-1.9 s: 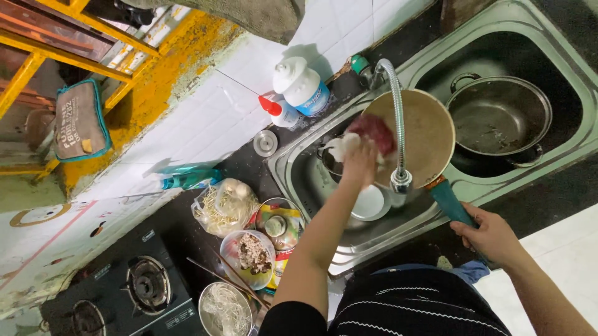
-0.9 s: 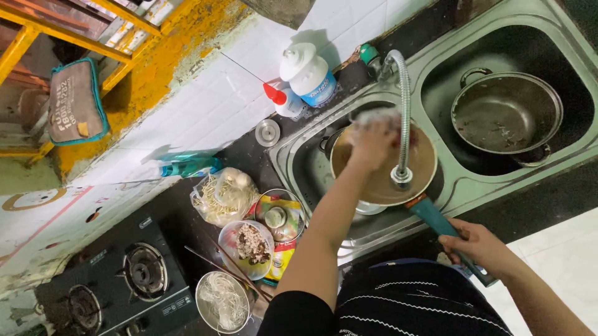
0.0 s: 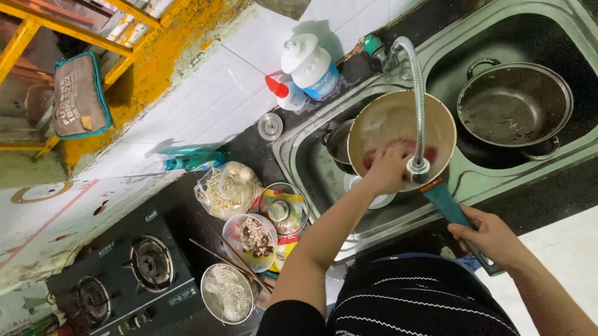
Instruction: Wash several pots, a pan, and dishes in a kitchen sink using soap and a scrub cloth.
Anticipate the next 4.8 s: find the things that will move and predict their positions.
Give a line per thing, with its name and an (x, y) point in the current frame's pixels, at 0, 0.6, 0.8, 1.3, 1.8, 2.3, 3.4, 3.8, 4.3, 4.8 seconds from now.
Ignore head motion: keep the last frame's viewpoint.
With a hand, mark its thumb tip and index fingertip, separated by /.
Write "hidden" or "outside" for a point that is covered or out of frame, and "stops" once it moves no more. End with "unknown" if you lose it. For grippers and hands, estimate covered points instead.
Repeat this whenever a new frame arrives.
frying pan with teal handle: (402, 140) (419, 121) (413, 132) (389, 159) (366, 172) (400, 146) (407, 149) (396, 154) (387, 156) (404, 149)
red scrub cloth: (400, 154) (403, 145) (379, 141) (365, 153) (314, 132) (368, 135) (371, 127) (411, 127) (381, 128) (388, 161)
left hand: (408, 183)/(414, 157) (406, 164)/(408, 156) (377, 155)/(377, 142) (364, 156)/(361, 151) (304, 129)/(304, 124) (378, 163)/(377, 152) (387, 158)/(382, 138) (406, 159)/(416, 143) (414, 146)/(400, 120) (394, 195)/(399, 186)
right hand: (448, 228)/(444, 219) (458, 214)/(463, 192) (461, 221)/(467, 198) (451, 234)/(447, 221) (452, 243)/(429, 234) (449, 238)/(449, 216) (453, 237)/(457, 214) (452, 240)/(453, 215) (441, 240)/(443, 216) (452, 237)/(455, 218)

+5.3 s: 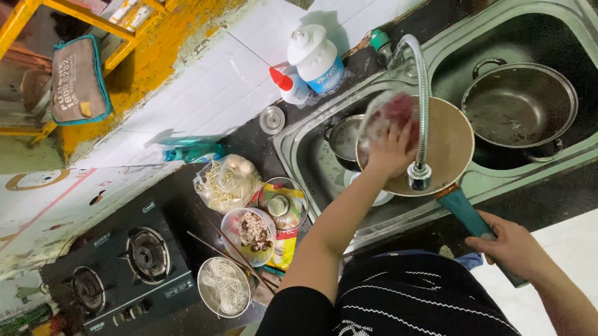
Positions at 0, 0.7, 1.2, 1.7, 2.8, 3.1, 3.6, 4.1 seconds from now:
frying pan with teal handle: (416, 147) (442, 129) (533, 97) (581, 80) outside outside (548, 71) (507, 88)
large dark two-handled pot: (520, 106) (520, 106) (520, 106) (520, 106) (502, 95) (522, 93) (476, 190) (335, 209)
red scrub cloth: (395, 114) (406, 130) (349, 132) stops
left hand: (421, 153)/(413, 126) (402, 162)/(412, 150) (403, 170)/(384, 126) (402, 157)/(391, 133) (469, 129)/(468, 134) (478, 140)/(497, 135) (413, 237)/(430, 233) (317, 248)/(328, 241)
right hand: (464, 241)/(472, 220) (484, 232)/(495, 211) (542, 228)/(551, 216) outside outside outside outside (575, 171)/(595, 137)

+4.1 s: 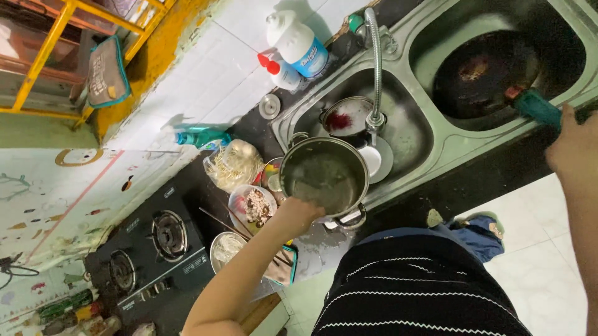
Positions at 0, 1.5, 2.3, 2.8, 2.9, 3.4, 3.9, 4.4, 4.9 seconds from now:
frying pan with teal handle: (486, 75) (476, 65) stops
large dark two-handled pot: (323, 177) (360, 153) (372, 157) (394, 157) (404, 158) (423, 161) (419, 135) (438, 117) (432, 148)
red scrub cloth: (339, 120) (339, 120) (339, 120) (339, 120) (339, 120) (339, 120) (339, 120) (345, 121) (352, 122)
left hand: (309, 220)/(319, 214) (353, 201)/(362, 197) (365, 213)/(375, 205) (392, 204)/(398, 199) (401, 204)/(406, 200) (430, 181)/(427, 173) (346, 149)/(348, 150) (364, 130)/(368, 113) (350, 124)/(348, 116)
right hand: (557, 146)/(569, 110) (413, 63)/(413, 58) (421, 16)/(410, 19) (434, 172)/(467, 162) (442, 183)/(457, 191) (464, 177)/(470, 176) (420, 160)/(446, 165) (432, 170)/(454, 181) (472, 167)/(478, 175)

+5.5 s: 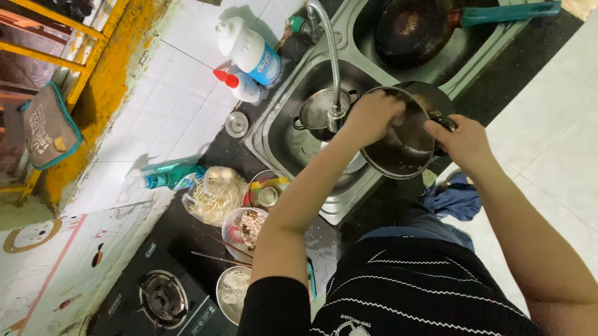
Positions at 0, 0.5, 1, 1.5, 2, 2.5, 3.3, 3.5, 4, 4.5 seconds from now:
large dark two-handled pot: (400, 131) (406, 128) (406, 137) (421, 134) (405, 140) (405, 138) (397, 142) (395, 149) (393, 149) (388, 154)
red scrub cloth: (396, 116) (414, 130) (430, 144) (446, 157) (432, 154) (419, 157) (394, 167) (376, 133) (422, 151) (413, 158)
left hand: (395, 120)/(403, 111) (428, 132)/(432, 140) (431, 163)/(434, 148) (444, 157)/(446, 143) (441, 161)/(445, 144) (427, 164)/(417, 149) (373, 176)/(386, 164) (367, 133)/(376, 119) (425, 155)/(428, 136) (424, 172)/(406, 147)
right hand: (426, 126)/(437, 134) (434, 133)/(441, 144) (449, 137)/(448, 142) (468, 130)/(465, 139) (457, 128)/(463, 132) (457, 127)/(461, 131) (445, 123)/(440, 134) (438, 127)/(435, 139) (440, 128)/(435, 139) (438, 134)/(434, 141)

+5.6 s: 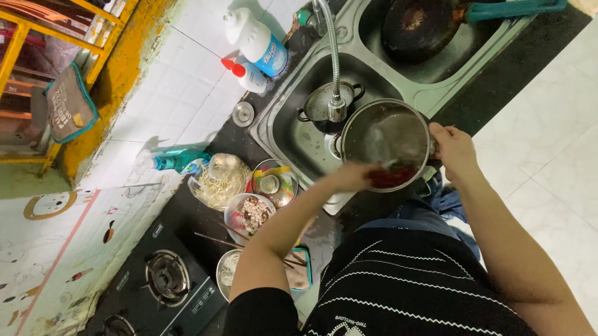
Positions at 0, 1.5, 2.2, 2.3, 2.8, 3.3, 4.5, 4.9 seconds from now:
large dark two-handled pot: (386, 146) (344, 134) (342, 147) (345, 147) (354, 148) (361, 136) stops
red scrub cloth: (391, 175) (354, 161) (354, 174) (355, 175) (356, 177) (378, 161) (392, 145) (378, 147)
left hand: (371, 184)/(382, 169) (345, 177)/(357, 166) (348, 186)/(356, 181) (351, 188)/(358, 183) (352, 193)/(357, 186) (369, 182)/(377, 172) (386, 160)/(386, 143) (378, 147)/(370, 131)
right hand: (434, 124)/(431, 135) (349, 45)/(341, 30) (346, 144)/(343, 149) (336, 140)/(337, 147) (372, 123)/(363, 118) (394, 100)/(393, 105) (386, 106)/(391, 112) (389, 110)/(394, 116)

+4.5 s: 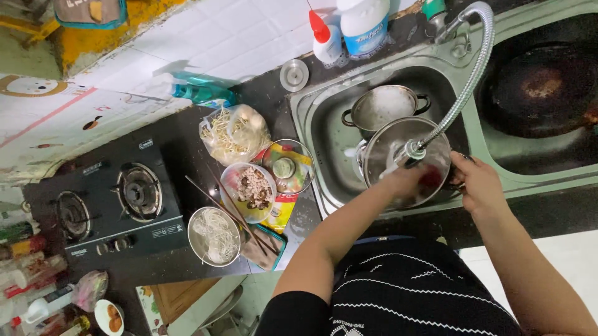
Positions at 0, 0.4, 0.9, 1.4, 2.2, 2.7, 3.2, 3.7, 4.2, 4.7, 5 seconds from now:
large dark two-handled pot: (407, 162) (407, 163) (407, 163) (406, 164) (406, 163) (411, 169) (371, 171) (355, 143) (376, 161) (409, 179) (407, 179)
red scrub cloth: (427, 178) (414, 173) (422, 186) (420, 178) (423, 136) (362, 159) (356, 167) (372, 179) (347, 173) (356, 175) (375, 170)
left hand: (413, 190)/(422, 173) (413, 174)/(415, 151) (415, 192)/(417, 186) (408, 178)/(417, 166) (426, 140)/(426, 136) (358, 153)/(361, 156) (363, 177)/(360, 162) (364, 199)/(351, 196) (349, 177)/(345, 163) (355, 178)/(356, 170) (371, 185)/(366, 173)
right hand: (455, 154)/(456, 162) (455, 159)/(455, 166) (456, 158)/(454, 163) (456, 158)/(454, 168) (455, 158)/(453, 165) (465, 159)/(467, 170) (408, 163)/(398, 163) (396, 154)/(387, 151) (410, 174)/(412, 152) (464, 154)/(468, 175) (461, 157)/(466, 176)

